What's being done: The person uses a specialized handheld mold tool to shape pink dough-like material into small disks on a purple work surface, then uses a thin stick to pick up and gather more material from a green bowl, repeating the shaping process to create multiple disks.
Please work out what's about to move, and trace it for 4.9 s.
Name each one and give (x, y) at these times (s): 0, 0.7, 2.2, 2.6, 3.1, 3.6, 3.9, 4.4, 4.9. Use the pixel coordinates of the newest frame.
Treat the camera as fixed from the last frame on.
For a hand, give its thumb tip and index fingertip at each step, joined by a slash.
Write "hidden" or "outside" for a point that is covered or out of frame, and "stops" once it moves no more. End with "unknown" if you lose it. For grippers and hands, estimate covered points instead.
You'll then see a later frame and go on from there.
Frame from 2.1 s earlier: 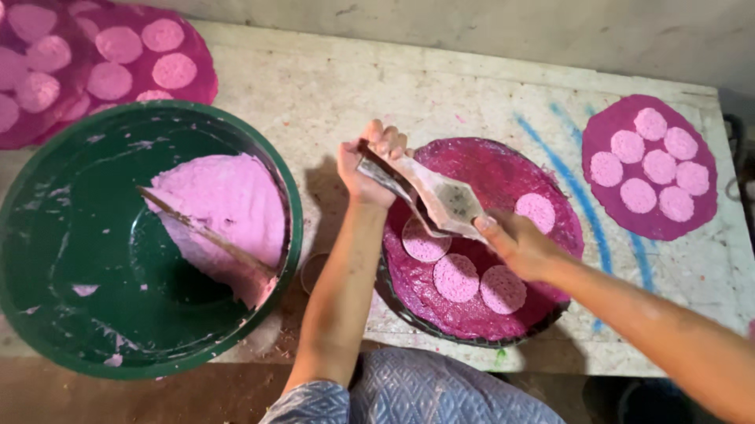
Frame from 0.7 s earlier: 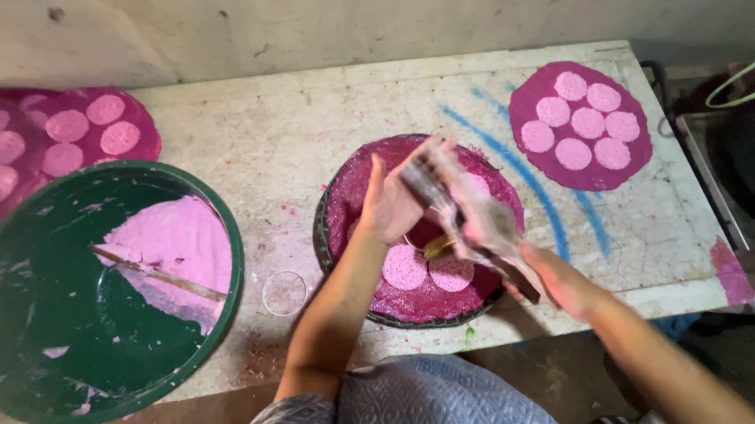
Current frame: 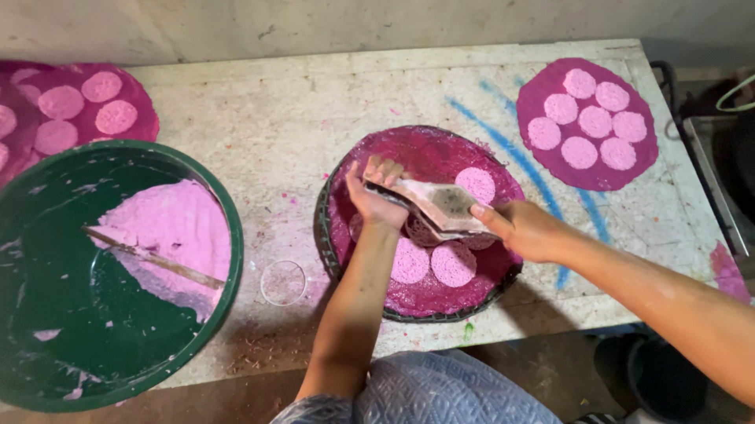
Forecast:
wooden dough press with brass nozzle: (441, 208) (447, 205) (627, 231) (426, 345) outside (32, 337) (22, 307) (28, 340) (28, 341)
thin wooden stick: (155, 258) (155, 258) (155, 258) (155, 258) (155, 258) (168, 256) (177, 254) (192, 252) (236, 280)
thin white ring: (425, 227) (425, 227) (442, 177) (419, 163) stops
left hand: (355, 162)/(369, 176) (364, 153)/(376, 166) (446, 206)/(438, 133) (455, 364)/(479, 309) (260, 418)/(279, 393) (27, 394)/(75, 349) (52, 304)/(16, 289) (56, 327)/(22, 317) (58, 327)/(27, 315)
right hand: (476, 210)/(491, 233) (478, 203)/(495, 234) (644, 281)/(589, 274) (520, 380)/(523, 323) (335, 406)/(328, 368) (63, 182)/outside (182, 245)/(169, 215) (200, 230)/(206, 225) (246, 280)/(248, 277)

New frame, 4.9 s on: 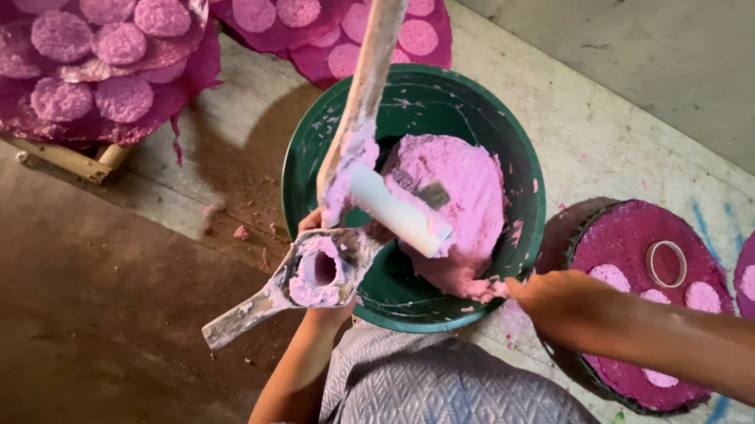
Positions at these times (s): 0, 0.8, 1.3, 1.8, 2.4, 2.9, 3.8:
wooden dough press with brass nozzle: (330, 241) (338, 229) (411, 226) (349, 192) (382, 159) (402, 187) (607, 326)
thin wooden stick: (495, 289) (494, 265) (492, 245) (455, 210) (427, 204) (425, 203) (469, 215)
left hand: (364, 246)/(337, 216) (367, 232)/(345, 198) (417, 239)/(410, 190) (379, 206)/(355, 167) (387, 173)/(375, 137) (415, 214)/(404, 166) (531, 337)/(542, 318)
right hand: (527, 304)/(515, 295) (471, 281)/(470, 280) (549, 263)/(513, 253) (539, 256)/(504, 212) (452, 234)/(444, 209) (459, 247)/(458, 224) outside/(707, 230)

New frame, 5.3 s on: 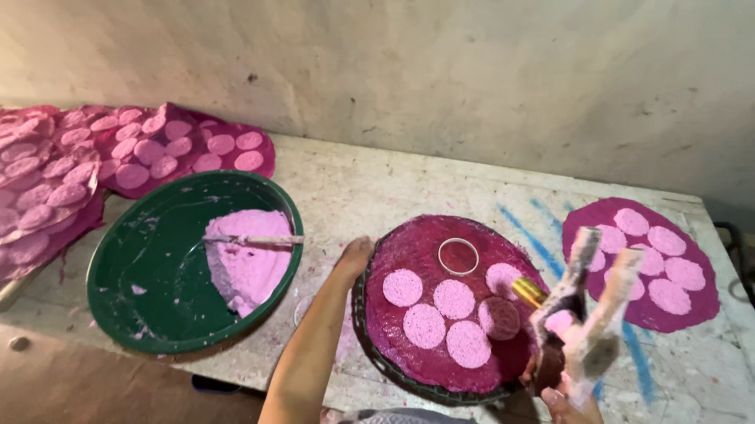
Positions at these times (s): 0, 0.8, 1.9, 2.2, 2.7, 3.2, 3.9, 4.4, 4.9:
wooden dough press with brass nozzle: (580, 324) (577, 327) (423, 282) (409, 244) (410, 249) (398, 243) (415, 245) (455, 233) (559, 311)
thin white ring: (458, 256) (458, 256) (458, 256) (458, 256) (458, 256) (458, 256) (458, 256) (406, 277) (402, 321)
round tray with purple mat: (454, 309) (438, 310) (426, 295) stops
left hand: (374, 248)/(371, 238) (363, 310)/(342, 277) (337, 206)/(378, 198) (332, 197)/(344, 203) (343, 211)/(352, 217) (331, 194)/(342, 203) (347, 197)/(359, 204) (408, 298)/(390, 243) (405, 351)/(389, 284)
right hand: (545, 396)/(540, 357) (531, 383)/(534, 348) (474, 296)/(456, 335) (440, 244)/(452, 291) (435, 252)/(456, 291) (419, 252)/(431, 274) (439, 253)/(457, 284) (486, 271)/(461, 282) (580, 365)/(534, 344)

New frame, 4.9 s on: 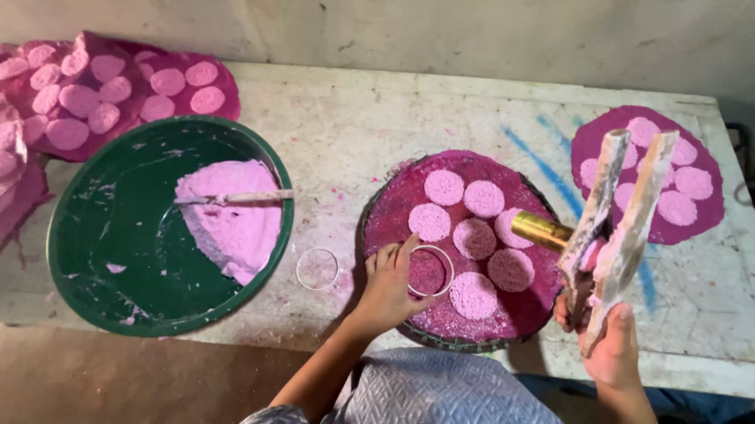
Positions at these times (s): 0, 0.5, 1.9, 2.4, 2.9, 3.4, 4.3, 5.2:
wooden dough press with brass nozzle: (604, 250) (480, 253) (460, 242) (318, 341) (200, 357) (192, 248) (175, 235) (102, 249)
left hand: (434, 300)/(411, 234) (422, 247)/(414, 203) (384, 196)/(389, 213) (349, 360)/(363, 343) (198, 332)/(215, 322) (170, 289)/(197, 266) (169, 269)/(179, 256) (128, 251)/(104, 230)
right hand: (631, 306)/(572, 283) (533, 287)/(507, 307) (495, 245)/(514, 265) (383, 390)/(389, 296) (227, 359)/(267, 334) (210, 196)/(174, 166) (208, 205)/(149, 169) (200, 207)/(212, 198)

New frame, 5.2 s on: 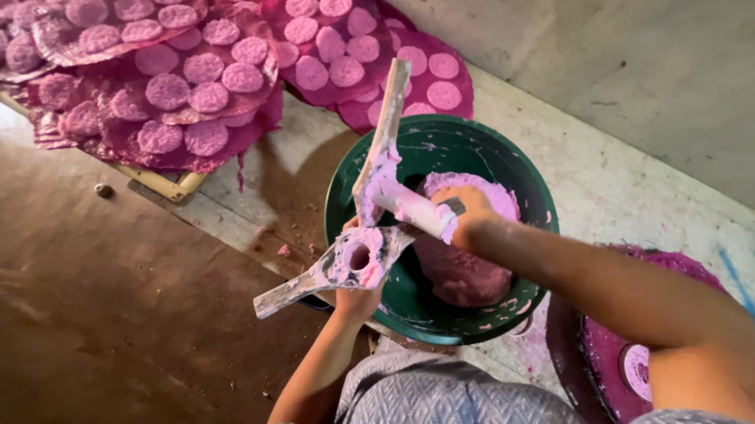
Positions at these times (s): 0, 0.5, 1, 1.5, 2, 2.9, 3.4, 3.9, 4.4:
wooden dough press with brass nozzle: (366, 236) (364, 228) (388, 213) (415, 243) (410, 234) (371, 208) (397, 218) (389, 213) (376, 184)
thin wooden stick: hidden hidden (513, 261) (501, 252) (485, 240) (463, 234) (434, 240) (420, 223) (448, 230)
left hand: (392, 249)/(375, 217) (387, 243)/(384, 224) (408, 237)/(392, 204) (430, 277)/(429, 242) (430, 256)/(426, 219) (391, 235)/(381, 192) (414, 240)/(419, 200) (410, 224)/(406, 178) (392, 191)/(373, 159)
right hand: (430, 217)/(440, 211) (475, 287)/(468, 266) (582, 280)/(556, 278) (474, 286)/(464, 266) (554, 247)/(517, 228) (563, 261)/(527, 228) (464, 263)/(454, 232) (453, 244)/(452, 219) (448, 241)/(430, 195)

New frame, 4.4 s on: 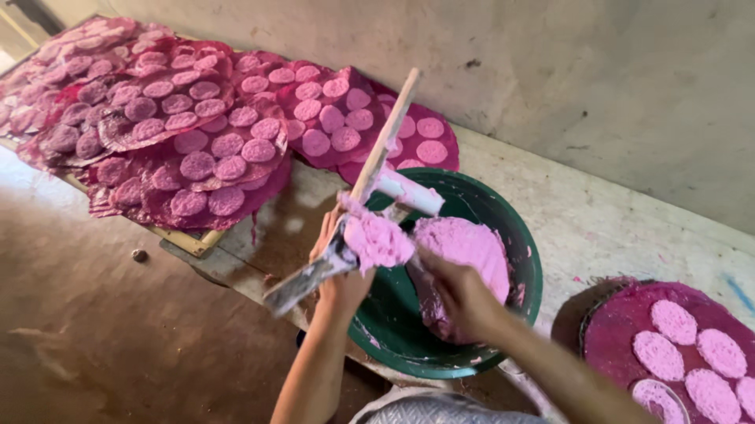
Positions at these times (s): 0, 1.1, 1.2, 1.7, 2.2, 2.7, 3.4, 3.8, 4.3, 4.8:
wooden dough press with brass nozzle: (360, 230) (358, 231) (355, 228) (346, 214) (619, 353) outside (720, 406) (703, 397) (694, 400) outside
thin wooden stick: (419, 261) (470, 191) (468, 196) (472, 253) (475, 263) stops
thin white ring: (658, 404) (658, 404) (658, 404) (658, 404) (658, 404) (658, 404) (658, 404) (658, 404) (658, 404) (688, 417)
left hand: (375, 235)/(355, 208) (345, 286)/(355, 244) (347, 271)/(354, 233) (360, 256)/(363, 234) (550, 373)/(555, 333) outside (623, 316)/(647, 309) (606, 305)/(626, 310) (587, 337)/(595, 344) outside/(635, 376)
right hand: (422, 272)/(400, 233) (518, 206)/(497, 180) (505, 215)/(484, 191) (489, 264)/(482, 249) outside outside outside outside outside outside

